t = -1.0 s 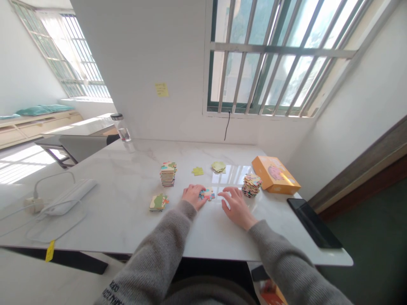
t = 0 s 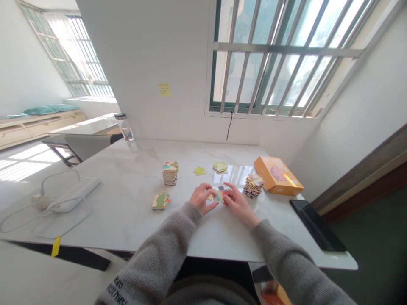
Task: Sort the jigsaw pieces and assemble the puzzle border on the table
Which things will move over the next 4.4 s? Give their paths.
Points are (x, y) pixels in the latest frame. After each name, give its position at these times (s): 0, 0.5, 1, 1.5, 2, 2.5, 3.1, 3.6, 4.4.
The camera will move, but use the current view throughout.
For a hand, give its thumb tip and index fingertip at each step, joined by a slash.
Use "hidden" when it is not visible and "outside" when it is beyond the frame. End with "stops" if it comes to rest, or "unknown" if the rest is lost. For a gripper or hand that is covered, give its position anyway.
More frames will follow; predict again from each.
pink and teal striped jigsaw piece: (220, 196) (223, 202) (203, 181) (171, 163) stops
light blue jigsaw piece: (211, 200) (211, 200) (211, 200) (211, 200) (211, 200) (205, 194) (215, 203) (220, 208) (234, 186)
left hand: (217, 202)/(215, 197) (215, 208)/(219, 202) (195, 190)/(197, 183) (167, 169)/(167, 164) (168, 168)/(169, 162) (206, 201)/(206, 190) (212, 210)/(212, 201) (214, 216)/(218, 208) (210, 206)/(214, 192)
right hand: (224, 194)/(223, 184) (226, 194)/(222, 183) (230, 192)/(226, 182) (229, 194)/(224, 186) (230, 193)/(225, 186) (229, 194)/(224, 188) (222, 198)/(220, 189) (222, 198)/(219, 188) (237, 192)/(237, 184)

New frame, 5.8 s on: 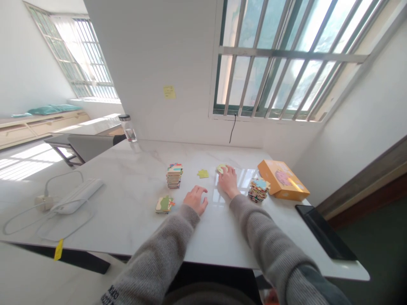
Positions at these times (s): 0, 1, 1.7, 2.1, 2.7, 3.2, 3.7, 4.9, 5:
small stack of green-backed jigsaw pieces: (222, 170) (209, 199) (213, 197) stops
green jigsaw piece: (203, 174) (203, 174) (203, 174) (203, 174) (202, 175) (204, 176) (208, 188) (211, 197) (204, 200)
left hand: (204, 199)/(206, 194) (210, 203)/(207, 190) (208, 201)/(207, 193) (205, 201)/(206, 193) (202, 197)/(203, 189) (202, 196)/(203, 187) (206, 196)/(205, 189) (202, 209)/(205, 204) (192, 210)/(194, 207)
right hand: (221, 174)/(221, 168) (214, 196)/(208, 192) (214, 201)/(214, 199) (218, 196)/(207, 191) (208, 181)/(205, 176) (204, 180)/(203, 171) (211, 185)/(209, 179) (221, 189)/(219, 181) (221, 190)/(219, 181)

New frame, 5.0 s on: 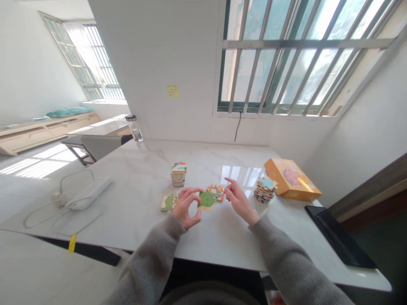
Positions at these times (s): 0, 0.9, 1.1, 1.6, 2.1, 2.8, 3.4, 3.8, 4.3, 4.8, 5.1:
green jigsaw piece: (207, 199) (171, 199) stops
orange and purple jigsaw piece: hidden (214, 190) (214, 190) (214, 189) (216, 190) (209, 192) (179, 164) stops
left hand: (196, 209)/(198, 206) (163, 207)/(162, 206) (163, 209)/(162, 207) (190, 202)/(192, 203) (211, 203)/(214, 193) (205, 202)/(208, 194) (174, 169)/(175, 162) (173, 170)/(175, 164) (212, 192)/(215, 185) (212, 196)/(213, 189) (218, 198)/(216, 191)
right hand: (226, 188)/(224, 179) (223, 193)/(220, 183) (224, 194)/(220, 186) (221, 195)/(220, 191) (224, 198)/(222, 187) (225, 194)/(225, 180) (225, 193)/(222, 182) (227, 192)/(223, 182) (225, 194)/(220, 189) (226, 192)/(222, 186) (227, 188)/(224, 182)

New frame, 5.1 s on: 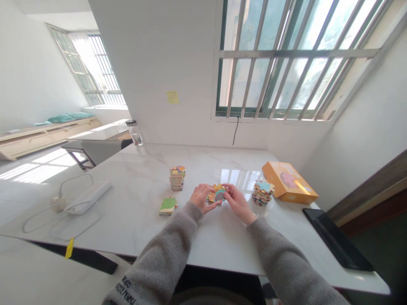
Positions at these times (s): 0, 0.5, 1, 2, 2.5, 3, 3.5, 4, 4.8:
yellow and teal rainbow jigsaw piece: (219, 192) (222, 193) (245, 182) (264, 185) (264, 185) (264, 185) hidden hidden hidden
orange patterned jigsaw piece: hidden (214, 197) (215, 196) (215, 196) (216, 196) (222, 197) (264, 182) stops
right hand: (224, 192)/(222, 186) (223, 196)/(221, 189) (247, 191)/(249, 183) (267, 191)/(265, 185) (220, 202)/(217, 192) (226, 205)/(225, 194) (261, 184)/(270, 179) (262, 184)/(269, 181) (227, 205)/(225, 197)

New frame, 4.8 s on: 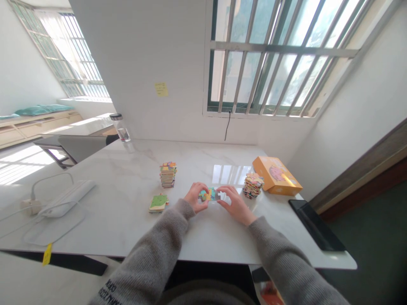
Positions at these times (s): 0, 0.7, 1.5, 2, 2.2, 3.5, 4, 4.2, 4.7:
yellow, teal and gray jigsaw piece: (209, 195) (187, 169) (168, 166) (167, 166) (167, 166) (167, 166) hidden hidden hidden
teal and olive green jigsaw piece: hidden (206, 193) (206, 193) (206, 193) (206, 193) (199, 188) (168, 163) (168, 164) (163, 159)
left hand: (205, 201)/(208, 195) (181, 178)/(182, 176) (161, 172)/(159, 170) (183, 180)/(185, 179) (200, 199)/(202, 193) (192, 198)/(197, 189) (164, 169)/(165, 162) (164, 170)/(165, 163) (161, 166)/(160, 160)
right hand: (219, 200)/(216, 192) (223, 196)/(221, 184) (222, 199)/(219, 186) (222, 199)/(218, 188) stops

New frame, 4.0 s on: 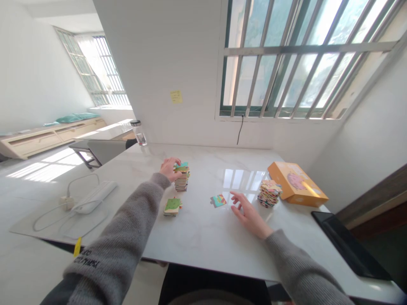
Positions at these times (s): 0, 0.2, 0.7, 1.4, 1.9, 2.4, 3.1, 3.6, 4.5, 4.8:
teal, green and orange jigsaw piece: (218, 201) (218, 201) (218, 201) (218, 201) (219, 201) (228, 212) (226, 202) (182, 201) (173, 205) (171, 206)
left hand: (178, 173)/(179, 166) (178, 174)/(179, 167) (175, 169)/(175, 164) (180, 175)/(183, 169) (219, 209)/(219, 197) (221, 217)/(225, 210) (222, 212)/(224, 202) (173, 208)/(178, 203) (163, 217)/(163, 212) (163, 216)/(163, 211)
right hand: (234, 206)/(230, 194) (234, 206)/(230, 195) (234, 207)/(230, 195) (234, 206)/(230, 194) (235, 206)/(230, 196) (232, 204)/(229, 200) (232, 203)/(229, 194) (233, 206)/(229, 197) (186, 213)/(187, 206) (180, 209)/(180, 207)

